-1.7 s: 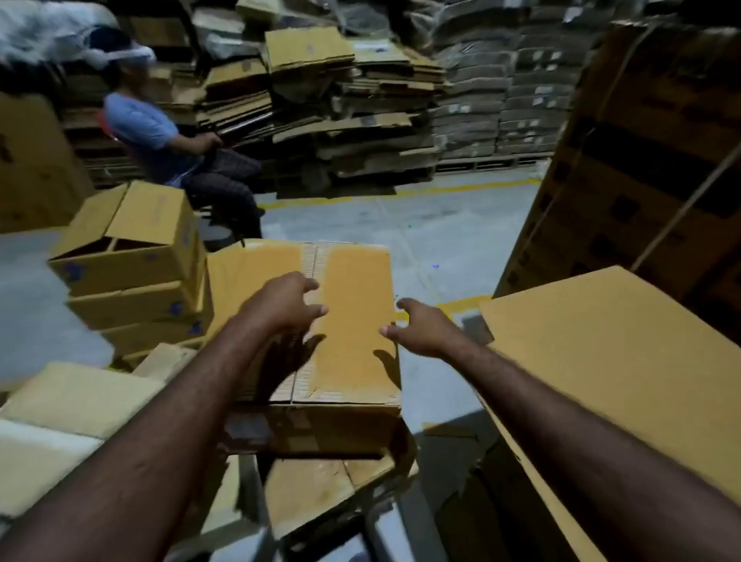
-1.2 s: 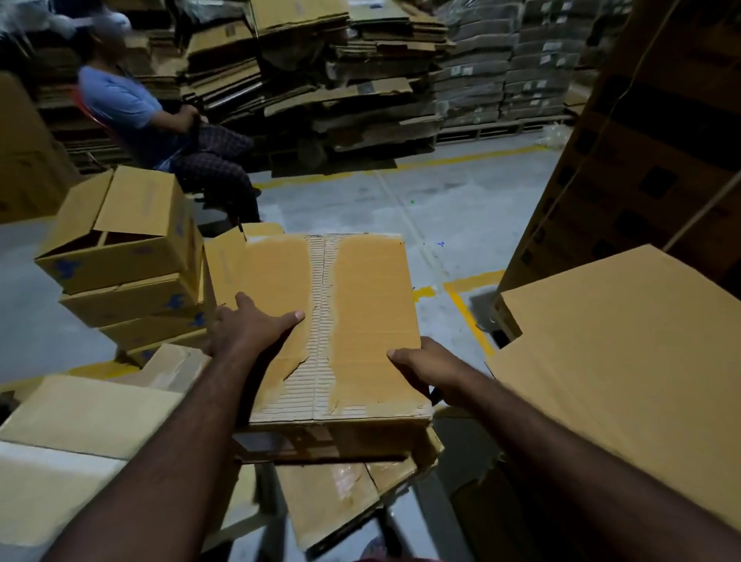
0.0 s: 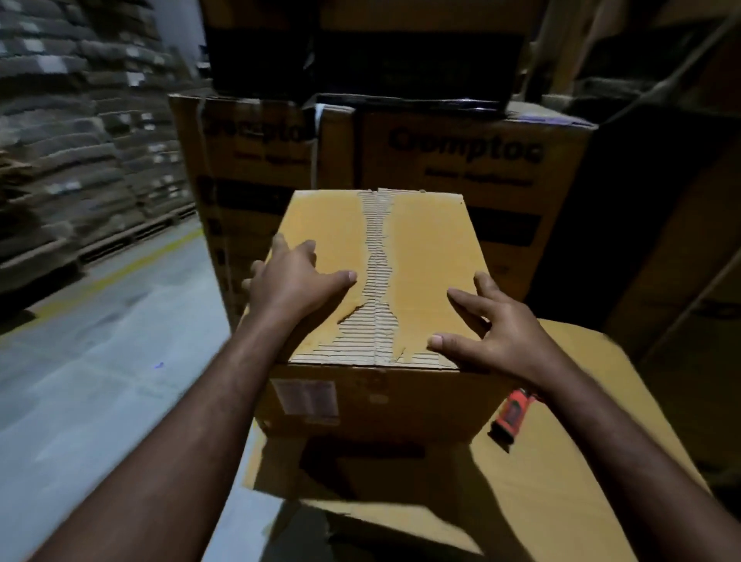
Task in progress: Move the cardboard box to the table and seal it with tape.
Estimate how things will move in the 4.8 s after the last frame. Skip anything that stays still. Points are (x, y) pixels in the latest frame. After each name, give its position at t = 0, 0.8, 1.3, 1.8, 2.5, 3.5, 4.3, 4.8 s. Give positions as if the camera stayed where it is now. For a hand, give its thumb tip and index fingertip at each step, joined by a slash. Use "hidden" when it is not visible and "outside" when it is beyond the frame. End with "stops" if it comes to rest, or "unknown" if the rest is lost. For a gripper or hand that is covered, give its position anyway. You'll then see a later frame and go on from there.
small cardboard box with torn top seam: (376, 313) (402, 333) (406, 337) (440, 345) stops
red and black tape dispenser: (515, 408) (523, 382) (589, 298) (495, 261) (496, 221) (458, 235) (454, 240) (449, 240)
left hand: (353, 274)/(311, 248) (386, 289)/(354, 272) (396, 268)/(359, 250) (413, 286)/(387, 271) (449, 202)/(462, 229) (430, 234)/(432, 229) (432, 239)/(433, 238) (429, 243)/(425, 236)
right hand: (429, 341)/(448, 285) (497, 393)/(510, 405) (592, 297)/(583, 295) (487, 271)/(491, 271) (476, 272)/(505, 247) (454, 275)/(477, 240) (440, 280)/(461, 246) (437, 274)/(459, 238)

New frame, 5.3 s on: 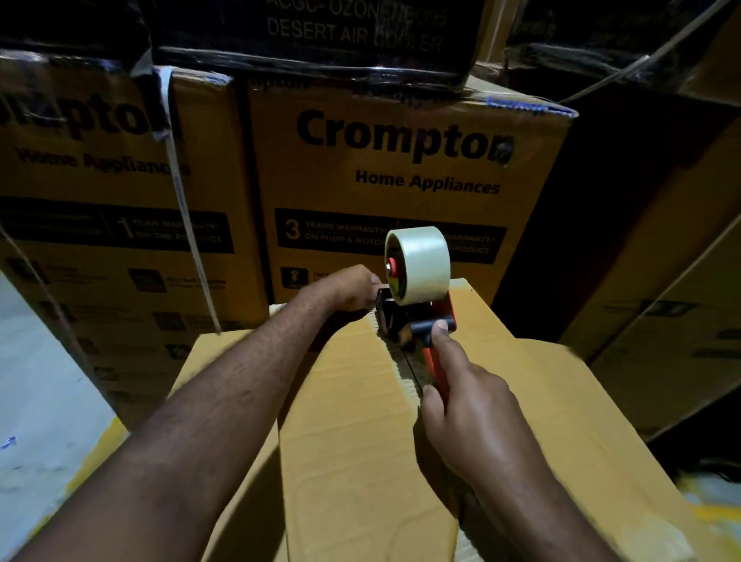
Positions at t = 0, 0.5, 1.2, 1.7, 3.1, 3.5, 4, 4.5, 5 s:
red and black tape dispenser: (419, 305) (461, 389) (477, 413) outside outside outside outside outside outside
left hand: (383, 294)/(376, 308) (399, 297)/(397, 278) outside/(434, 509) outside/(411, 485) outside/(518, 521) outside/(538, 545) outside/(519, 553) outside/(526, 532) outside/(530, 551)
right hand: (426, 378)/(444, 309) (463, 487)/(489, 385) (487, 525)/(502, 413) outside outside outside outside outside outside

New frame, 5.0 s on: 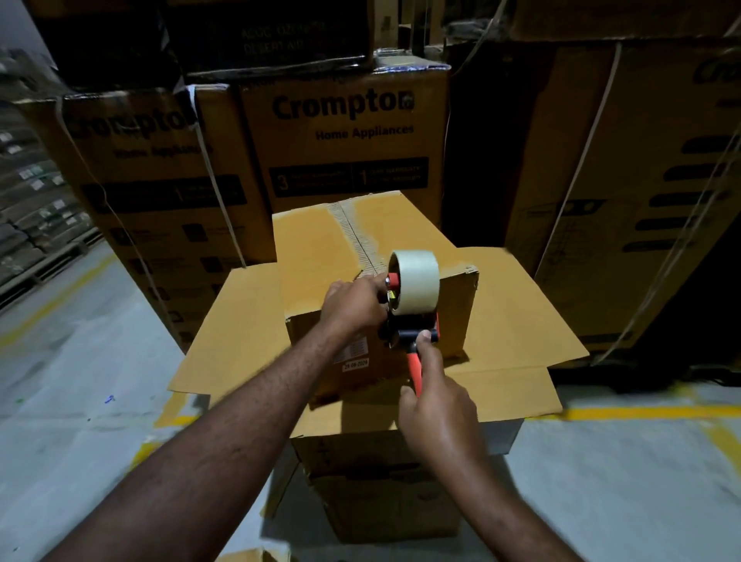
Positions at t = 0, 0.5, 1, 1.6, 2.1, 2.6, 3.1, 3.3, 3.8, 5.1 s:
small cardboard box with torn top seam: (368, 290) (368, 290) (368, 290) (382, 292) (388, 284) (388, 284) (388, 284) (388, 284) (376, 272) (394, 270)
red and black tape dispenser: (411, 315) (418, 340) (501, 297) (428, 171) (449, 194) (439, 193) (446, 195) (446, 195) (400, 206) (312, 188)
left hand: (382, 302)/(388, 278) (395, 313)/(392, 277) (410, 295)/(393, 260) (400, 277)/(399, 276) (411, 239)/(406, 230) (418, 219)/(408, 196) (419, 234)/(415, 212) (408, 265)/(399, 245) (331, 256)/(339, 253) (273, 213)/(280, 215)
right hand: (404, 381)/(427, 324) (394, 395)/(427, 345) (483, 352)/(515, 293) (420, 221)/(446, 180) (436, 230)/(463, 196) (428, 237)/(451, 201) (435, 232)/(459, 198) (433, 229)/(457, 197) (396, 240)/(414, 206) (335, 246)/(338, 186)

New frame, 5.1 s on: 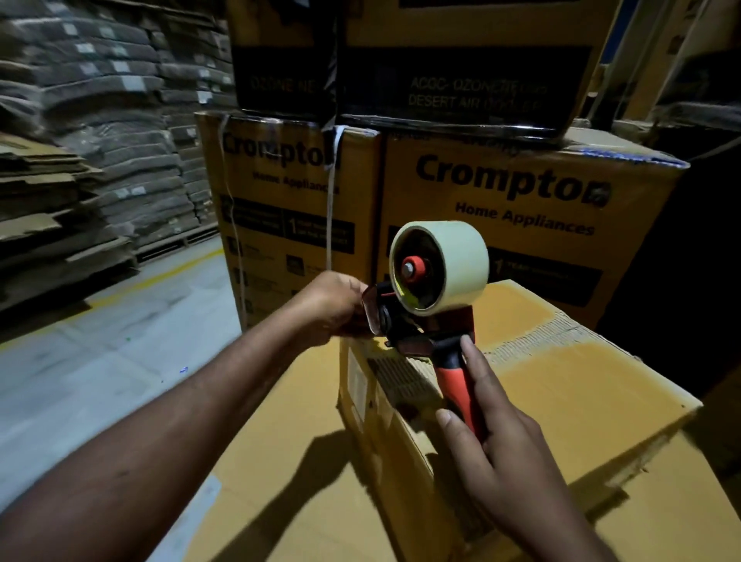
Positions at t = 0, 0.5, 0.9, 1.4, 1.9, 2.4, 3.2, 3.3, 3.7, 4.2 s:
red and black tape dispenser: (431, 315) (411, 327) (395, 327) (385, 333) (368, 340) (377, 339) (377, 348) (384, 365) (381, 379) (429, 467)
left hand: (368, 303)/(376, 309) (355, 295)/(360, 291) (345, 309)/(348, 303) (338, 313)/(343, 312) (340, 313)/(340, 319) (313, 283)/(321, 287) (350, 304)/(364, 315) (349, 302)/(360, 320) (400, 344)/(401, 317) (409, 350)/(402, 311)
right hand: (434, 414)/(472, 332) (425, 416)/(443, 339) (410, 413)/(425, 337) (399, 426)/(412, 345) (390, 425)/(406, 342) (393, 418)/(409, 341) (398, 429)/(412, 339) (401, 456)/(424, 360) (406, 469)/(416, 372) outside/(491, 469)

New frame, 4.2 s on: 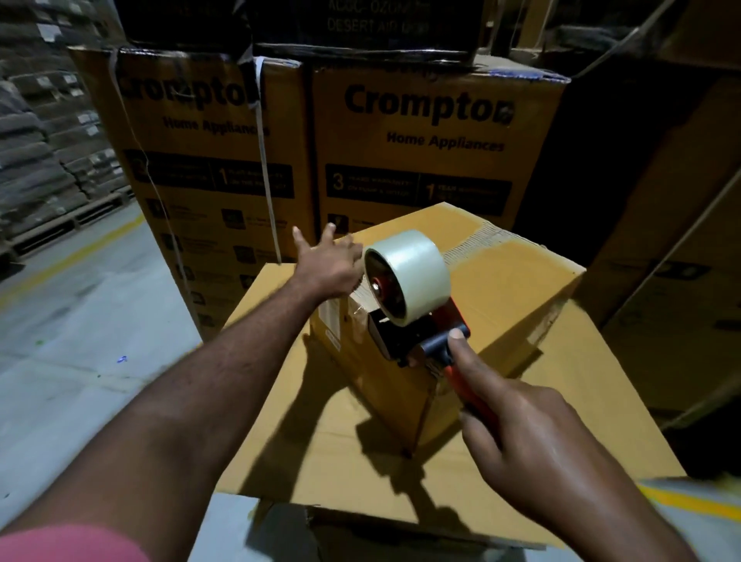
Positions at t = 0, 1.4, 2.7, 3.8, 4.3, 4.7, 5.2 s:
small cardboard box with torn top seam: (438, 313) (438, 313) (438, 313) (438, 313) (440, 318) (457, 318) (457, 318)
red and black tape dispenser: (415, 319) (490, 410) (477, 426) (524, 248) (420, 213) (399, 229) (400, 235)
left hand: (372, 265)/(359, 235) (441, 339)/(436, 307) (477, 423)/(447, 340) (461, 375)/(445, 334) (371, 354)/(367, 311) (330, 318)/(328, 298) (361, 273)/(330, 257)
right hand: (452, 399)/(458, 305) (532, 529)/(557, 431) (486, 530)/(519, 437) (543, 319)/(559, 257) (419, 274)/(447, 225) (395, 285)/(423, 244) (398, 291)/(424, 248)

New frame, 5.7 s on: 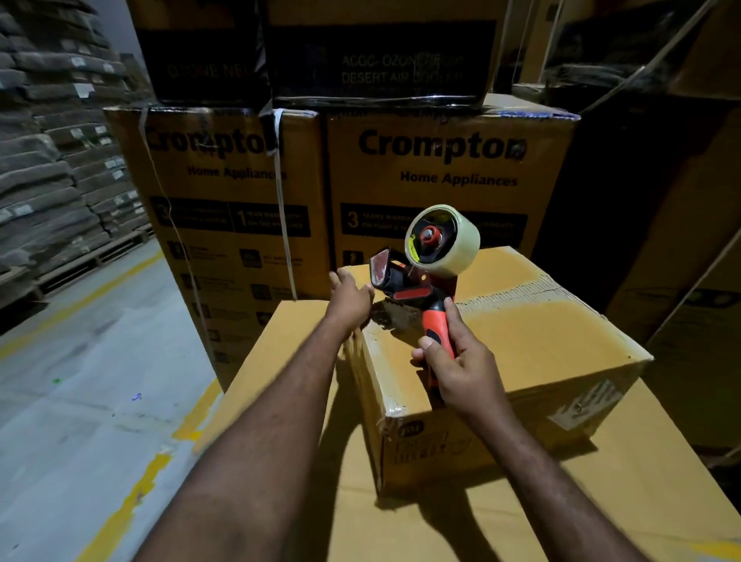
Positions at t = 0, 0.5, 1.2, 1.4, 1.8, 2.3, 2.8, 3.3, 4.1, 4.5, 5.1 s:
small cardboard box with torn top seam: (480, 362) (480, 362) (480, 362) (480, 362) (488, 370) (465, 380) stops
red and black tape dispenser: (425, 282) (423, 277) (435, 278) (442, 281) (433, 302) (599, 333) (693, 260) (675, 237) (626, 258) (614, 260) (616, 261)
left hand: (368, 288)/(338, 267) (351, 274)/(332, 259) (376, 351)/(357, 349) (404, 385)/(369, 354) (370, 379)/(367, 341) (465, 266)/(492, 316) (637, 232)/(646, 255) (596, 257)/(608, 251) (564, 256)/(569, 252) (549, 262)/(554, 261) (567, 270)/(563, 278)
right hand: (426, 338)/(451, 293) (424, 334)/(448, 291) (428, 334)/(458, 295) (434, 340)/(464, 299) (439, 356)/(462, 307) (602, 429)/(641, 356) (683, 363)/outside (666, 315)/(715, 259) (633, 305)/(664, 268) (622, 301)/(652, 267) (625, 304)/(648, 268)

